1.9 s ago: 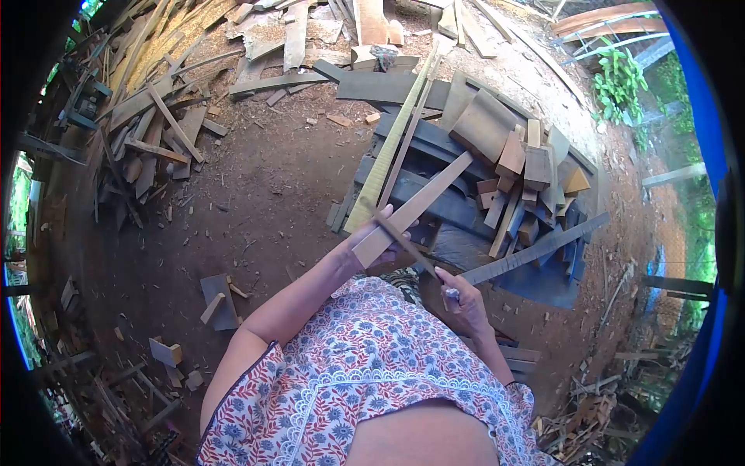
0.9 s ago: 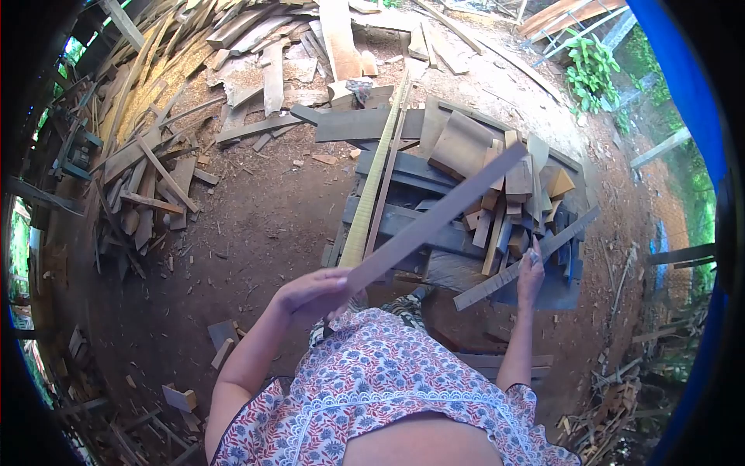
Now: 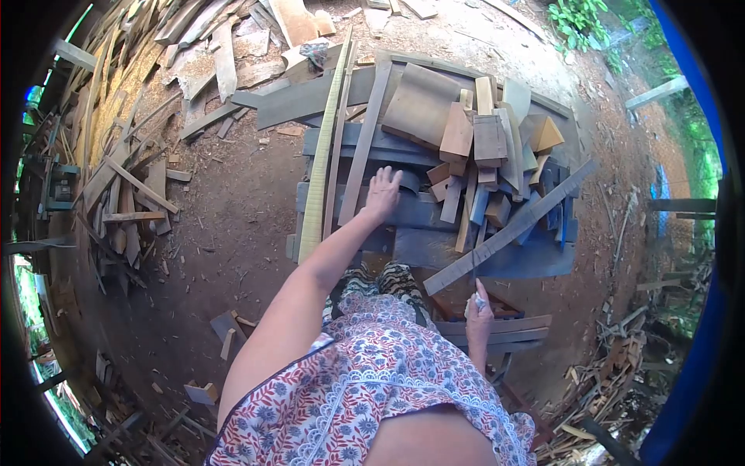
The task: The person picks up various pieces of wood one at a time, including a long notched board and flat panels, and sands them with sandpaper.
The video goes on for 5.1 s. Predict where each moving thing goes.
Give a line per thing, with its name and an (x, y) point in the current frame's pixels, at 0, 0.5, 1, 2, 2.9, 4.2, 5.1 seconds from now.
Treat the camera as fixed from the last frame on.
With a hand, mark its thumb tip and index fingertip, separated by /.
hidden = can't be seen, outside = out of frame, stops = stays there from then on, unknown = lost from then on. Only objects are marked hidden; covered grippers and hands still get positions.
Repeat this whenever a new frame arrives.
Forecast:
metal file with wrapped handle: (475, 277) (460, 243) (394, 196) (407, 201) stops
dark sandpaper sheet: (402, 183) (373, 189) (317, 250) (451, 278) (521, 239) (581, 226) (589, 216)
short thick wooden block: (490, 140) (490, 140) (490, 140) (490, 140) (490, 140) (508, 138) (565, 215)
left hand: (396, 191)/(400, 171) (358, 184)/(361, 180) (302, 248)/(309, 243) (408, 259)/(411, 267) (442, 224)/(437, 223) (512, 146)/(495, 146) (559, 227)/(561, 200)
right hand: (474, 296)/(478, 281) (468, 282)/(473, 266) (399, 223)/(403, 206) (445, 303)/(448, 282) (521, 259)/(523, 243) (583, 238)/(582, 225) (587, 235)/(589, 220)

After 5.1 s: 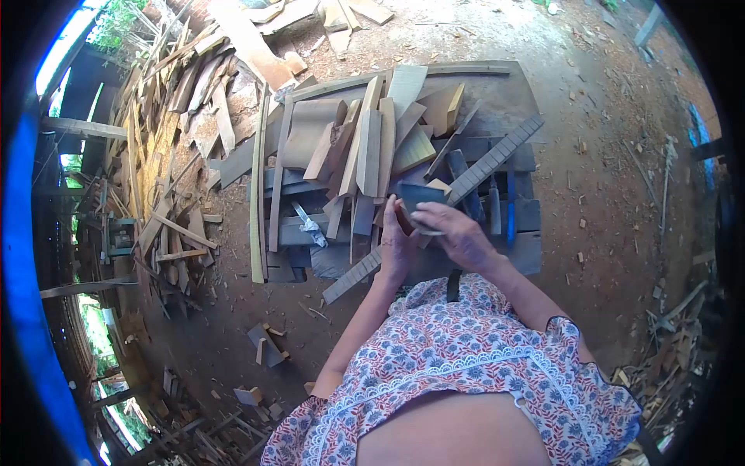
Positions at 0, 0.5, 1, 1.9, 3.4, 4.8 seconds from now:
dark sandpaper sheet: (424, 207) (430, 193) (426, 204) (469, 207) (449, 196) (435, 186)
short thick wooden block: (410, 212) (417, 213) (419, 217) (424, 213) (420, 228) (426, 224)
left hand: (420, 226)/(394, 196) (421, 230)/(400, 206) (426, 227)/(407, 199) (415, 221)/(393, 202) (422, 253)/(383, 218) (443, 222)/(394, 180)
right hand: (433, 233)/(419, 214) (451, 209)/(431, 196) (449, 216)/(427, 204) (474, 230)/(460, 212) (463, 216)/(446, 201) (441, 209)/(423, 197)

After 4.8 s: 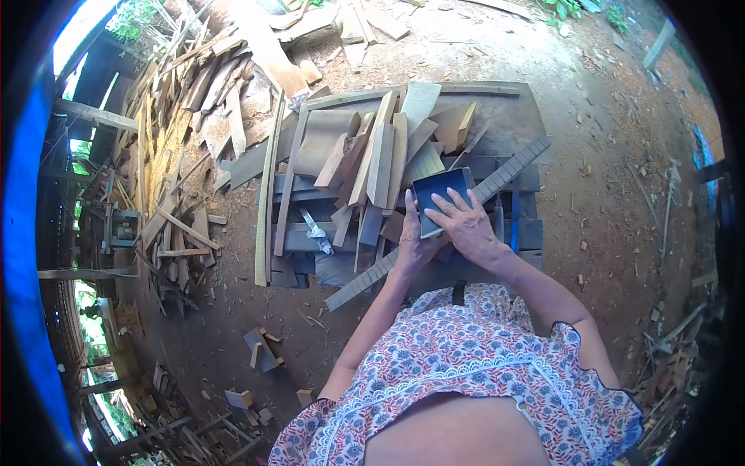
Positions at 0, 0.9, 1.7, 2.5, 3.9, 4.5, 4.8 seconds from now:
dark sandpaper sheet: (443, 200) (457, 206) (438, 218) (446, 250) (418, 245) (420, 246) (426, 260)
short thick wooden block: (433, 236) (413, 222) (288, 221) stops
medium angular wooden piece: (381, 164) (381, 164) (381, 164) (381, 164) (406, 262) (413, 269) (412, 270)
left hand: (449, 236)/(405, 192) (414, 228)/(389, 231) (269, 231)/(291, 227) (349, 191)/(378, 210) (411, 269)/(393, 259) (413, 293)/(394, 278) (399, 293)/(395, 282)
right hand: (448, 223)/(432, 210) (467, 229)/(444, 212) (448, 243)/(441, 225) (448, 274)/(448, 254) (439, 268)/(419, 255) (440, 259)/(419, 261) (444, 278)/(423, 272)

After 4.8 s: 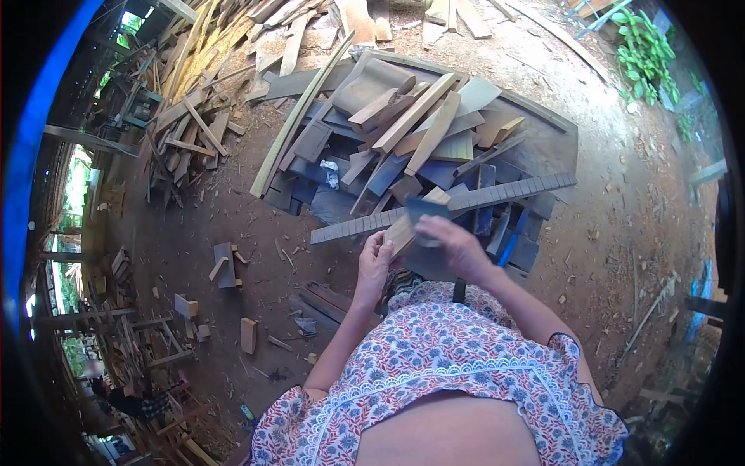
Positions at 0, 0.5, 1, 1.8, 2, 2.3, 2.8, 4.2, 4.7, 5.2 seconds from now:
dark sandpaper sheet: (428, 219) (416, 222) (421, 219) (395, 259) (436, 209) (401, 252) (413, 226) (464, 231) (531, 234) (487, 208)
medium angular wooden piece: (410, 226) (411, 232) (402, 243) (396, 225) (402, 243) (411, 232) (390, 250) (299, 130) stops
flat tapered wooden slat: (434, 133) (434, 133) (434, 133) (434, 133) (434, 133) (434, 133) (434, 133) (434, 133) (429, 149) (439, 209)
left hand: (389, 241)/(389, 231) (394, 246)/(399, 238) (380, 252)/(395, 254) (376, 246)/(396, 247) (384, 256)/(406, 262) (384, 256)/(405, 255) (373, 260)/(394, 263) (377, 152)/(382, 166) (395, 161)/(401, 170) (407, 193)/(405, 208)
right hand: (438, 244)/(422, 228) (437, 238)/(415, 230) (437, 241)/(417, 228) (417, 283)/(393, 269) (450, 228)/(431, 216) (428, 269)/(404, 264) (430, 248)/(409, 233) (460, 256)/(464, 240) (521, 258)/(526, 243) (484, 225)/(484, 198)

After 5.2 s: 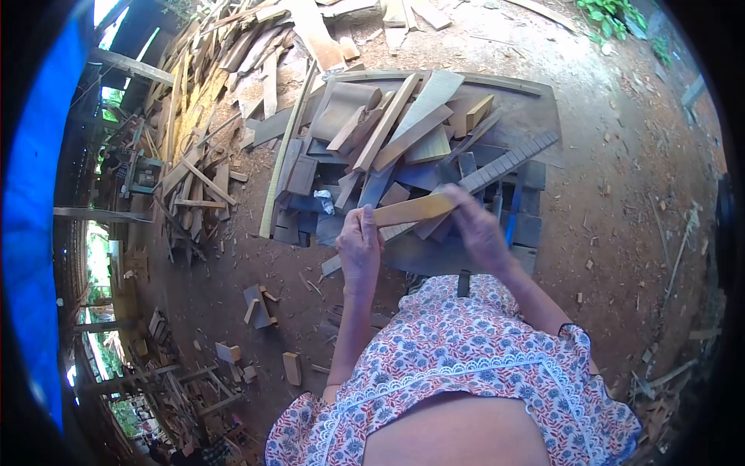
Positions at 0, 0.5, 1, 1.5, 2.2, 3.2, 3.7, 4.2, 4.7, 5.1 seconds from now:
dark sandpaper sheet: (452, 198) (461, 188) (416, 188) (422, 190) (392, 211) (469, 200) (448, 214) (475, 222) (505, 206) (481, 197)
flat tapered wooden slat: (410, 211) (401, 208) (399, 208) (374, 223) (368, 216) (262, 191) (272, 165) (279, 169) stops
long thick tan wooden piece: (387, 122) (387, 122) (387, 122) (387, 122) (387, 122) (387, 122) (387, 122) (385, 123) (315, 157) (354, 205)
left hand: (368, 206)/(375, 219) (362, 209)/(367, 218) (383, 234)/(377, 226) (360, 247)/(357, 234) (361, 239)/(350, 224) (266, 240)/(267, 233) (271, 198)/(263, 199) (356, 153)/(367, 161) (221, 180)/(230, 171) (273, 198)/(281, 192)
right hand: (454, 215)/(446, 190) (461, 207)/(451, 191) (433, 213)/(419, 196) (441, 212)/(427, 196) (411, 237)/(394, 217) (472, 221)/(474, 216) (452, 235)/(453, 224) (478, 245)/(481, 232) (507, 221)/(510, 212) (488, 213)/(488, 200)

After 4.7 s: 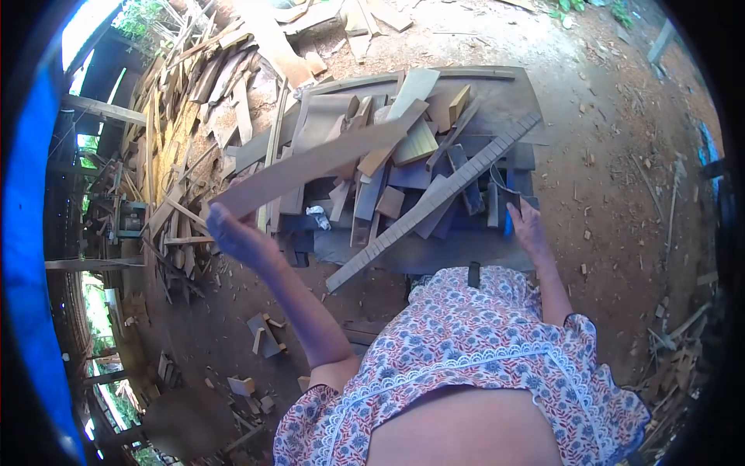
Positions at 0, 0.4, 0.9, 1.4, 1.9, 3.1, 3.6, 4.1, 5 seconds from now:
dark sandpaper sheet: (504, 190) (481, 184) (321, 209) (412, 182) (360, 206) (411, 195) (356, 206) (366, 203) (330, 264)
long thick tan wooden piece: (309, 169) (358, 212) (379, 208) (339, 232) (341, 233) (386, 227) (347, 234) (323, 250) (332, 262)
left hand: (214, 205)/(222, 195) (276, 215)/(282, 208) (299, 233)/(299, 230) (268, 260)/(264, 238) (268, 270)/(260, 245) (388, 235)/(376, 220) (305, 269)/(293, 242) (266, 276)/(255, 258) (278, 296)/(275, 275)
right hand: (509, 205)/(510, 195) (491, 199)/(488, 186) (367, 236)/(334, 213) (423, 198)/(409, 185) (382, 234)/(357, 220) (419, 207)/(410, 195) (397, 229)/(365, 216) (391, 227)/(369, 207) (367, 271)/(333, 265)

